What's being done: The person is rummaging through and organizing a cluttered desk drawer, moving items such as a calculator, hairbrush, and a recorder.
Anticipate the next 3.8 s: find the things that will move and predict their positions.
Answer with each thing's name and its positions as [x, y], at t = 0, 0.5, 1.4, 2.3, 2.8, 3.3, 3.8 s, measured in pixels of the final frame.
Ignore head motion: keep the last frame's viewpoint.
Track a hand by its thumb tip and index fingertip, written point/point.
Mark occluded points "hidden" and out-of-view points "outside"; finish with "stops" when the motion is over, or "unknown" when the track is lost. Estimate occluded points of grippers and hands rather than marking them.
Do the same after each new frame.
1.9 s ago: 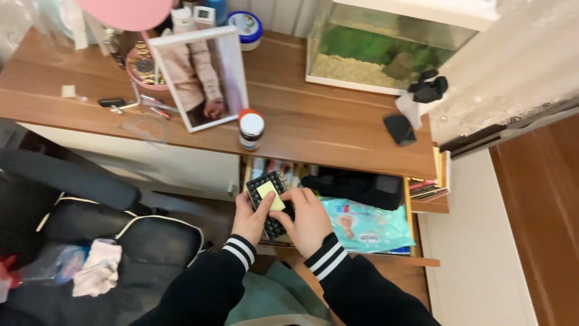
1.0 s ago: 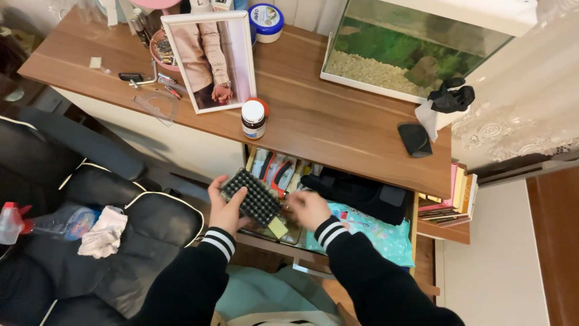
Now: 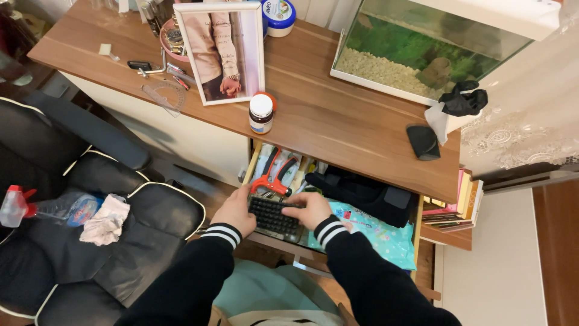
black screwdriver bit holder: [274, 216] [279, 186] hidden [268, 182] stops
clear plastic protractor: [165, 96] [165, 96] [165, 96] [215, 150] [243, 180] [289, 218] [287, 228]
left hand: [249, 214]/[250, 186] [272, 227]/[267, 205] [220, 181]/[220, 171] [142, 102]/[174, 128] [236, 173]/[247, 182] [269, 218]/[277, 207] [274, 227]/[280, 220]
right hand: [280, 211]/[286, 201] [292, 183]/[294, 171] [218, 159]/[223, 155] [175, 126]/[170, 115] [256, 184]/[261, 181] [302, 220]/[308, 212] [301, 223]/[303, 221]

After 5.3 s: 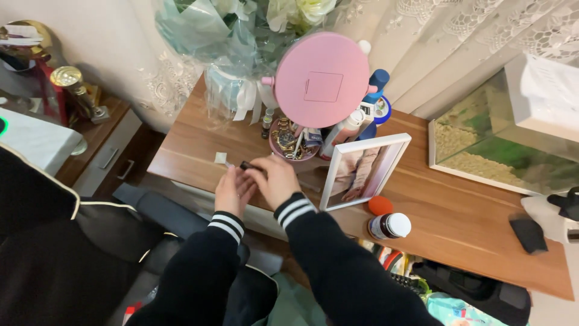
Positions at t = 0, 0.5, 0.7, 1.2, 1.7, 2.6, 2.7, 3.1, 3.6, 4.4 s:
small black stick-shaped device: [250, 168] [242, 198] [244, 197] [246, 196] [244, 198] [233, 218] [235, 220] [248, 225] [247, 223] [237, 206]
small red and silver tool: [290, 180] [290, 180] [289, 185] hidden hidden [236, 214] [239, 215] [250, 220] [249, 217] [239, 202]
left hand: [233, 166]/[244, 166] [236, 180]/[246, 183] [241, 177]/[249, 179] [244, 174]/[250, 176] [240, 176]/[249, 178] [224, 199]/[234, 202] [226, 201]/[237, 204] [239, 204]/[250, 210] [236, 201]/[250, 205] [226, 186]/[241, 187]
right hand: [249, 171]/[251, 164] [288, 190]/[294, 180] [288, 189]/[293, 184] [279, 169]/[280, 163] [288, 166]/[293, 164] [267, 197]/[270, 195] [267, 198]/[270, 196] [269, 202]/[272, 201] [272, 188]/[273, 186] [263, 166]/[269, 166]

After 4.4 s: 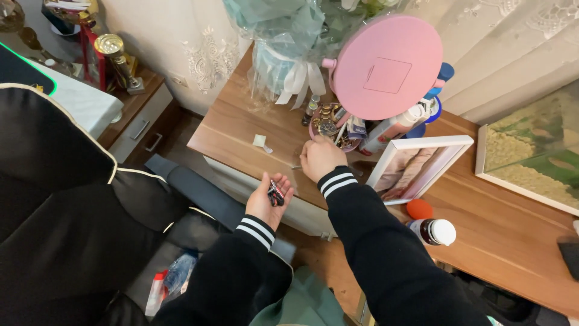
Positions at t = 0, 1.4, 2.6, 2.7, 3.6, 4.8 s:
small black stick-shaped device: [275, 195] [282, 188] [272, 185] [281, 178] [287, 167] [372, 288]
L-shaped metal wrench: [297, 167] [297, 167] [297, 167] [312, 158] [311, 157] [458, 299]
small red and silver tool: [276, 190] [282, 182] [272, 181] [281, 174] [286, 162] hidden
slim clear-handled screwdriver: hidden hidden [270, 181] [280, 176] [289, 161] [440, 303]
left hand: [264, 172]/[279, 176] [269, 166]/[285, 168] [260, 168]/[271, 170] [270, 162]/[281, 163] [277, 149]/[287, 150] [378, 266]/[380, 273]
right hand: [302, 156]/[307, 157] [299, 152]/[309, 153] [318, 155]/[320, 152] [310, 157]/[317, 154] [309, 158]/[305, 147] [444, 286]/[437, 280]

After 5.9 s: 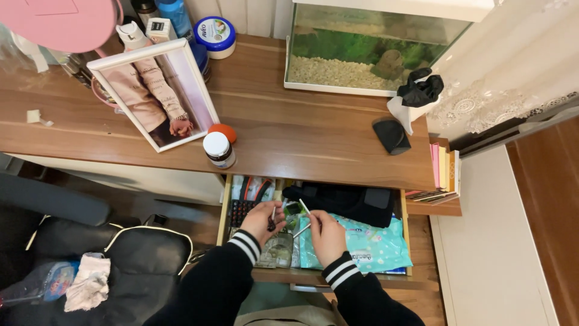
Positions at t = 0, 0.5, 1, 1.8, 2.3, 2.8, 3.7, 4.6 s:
L-shaped metal wrench: [308, 220] [309, 216] [296, 221] [287, 213] stops
white roll with black attachment: [409, 105] [409, 105] [409, 105] [409, 105] [409, 105] [409, 105] [409, 105] [323, 169]
left hand: [272, 202]/[280, 203] [290, 204]/[292, 192] [270, 201]/[281, 198] [248, 196]/[260, 191] [270, 171]/[279, 166] [259, 166]/[262, 159] [289, 162]/[292, 152] [278, 174]/[284, 169]
right hand: [311, 217]/[308, 216] [311, 214]/[309, 212] [296, 212]/[296, 211] [296, 203]/[295, 196] [328, 182]/[326, 176] [295, 163]/[294, 157] [342, 144]/[344, 136] [339, 167]/[345, 152]

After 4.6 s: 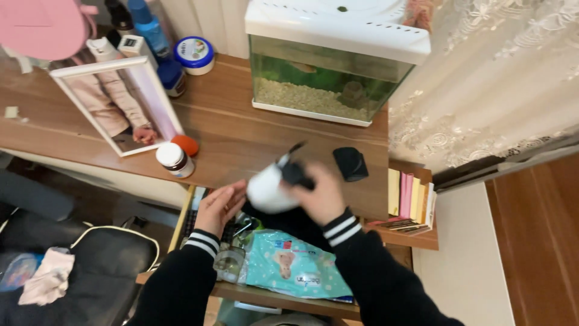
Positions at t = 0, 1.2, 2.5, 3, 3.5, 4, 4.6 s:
white roll with black attachment: [274, 187] [243, 246] [242, 239] stops
small black pouch: [350, 164] [350, 164] [350, 164] [350, 164] [344, 152] [298, 230] [277, 217]
left hand: [233, 189]/[241, 184] [235, 203]/[234, 201] [249, 207]/[243, 202] [242, 205]/[218, 198] [241, 224]/[224, 207] [261, 225]/[242, 206] [256, 227]/[239, 212]
right hand: [287, 187]/[296, 173] [231, 242]/[249, 238] [282, 272]/[309, 260] [318, 198]/[330, 204] [340, 154]/[357, 152] [308, 230]/[309, 230] [286, 216]/[300, 212]

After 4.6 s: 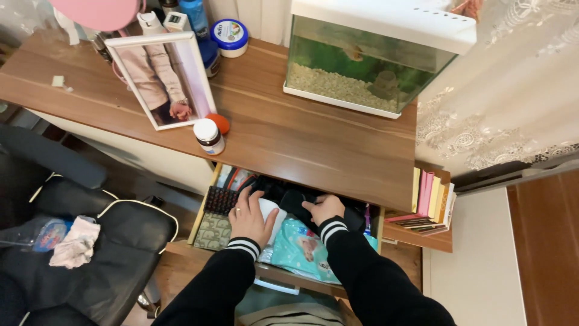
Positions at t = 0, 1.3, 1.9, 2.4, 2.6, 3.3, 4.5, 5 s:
dark pill bottle with white cap: [209, 137] [206, 148] [238, 187] [272, 209] [283, 215] [367, 233] [371, 225] [371, 225]
small round orange container: [218, 124] [214, 127] [274, 208] [273, 255] stops
left hand: [276, 210]/[260, 194] [223, 164]/[209, 140] [247, 208]/[243, 178] [273, 227]/[271, 198] [282, 233]/[281, 204] [304, 237]/[310, 223] [315, 277]/[320, 224] [294, 279]/[312, 226]
right hand: [305, 202]/[317, 201] [225, 141]/[222, 123] [276, 222]/[278, 198] [269, 268]/[274, 243] [281, 249]/[298, 219] [373, 226]/[386, 218] [371, 233]/[398, 227] [314, 282]/[328, 231]

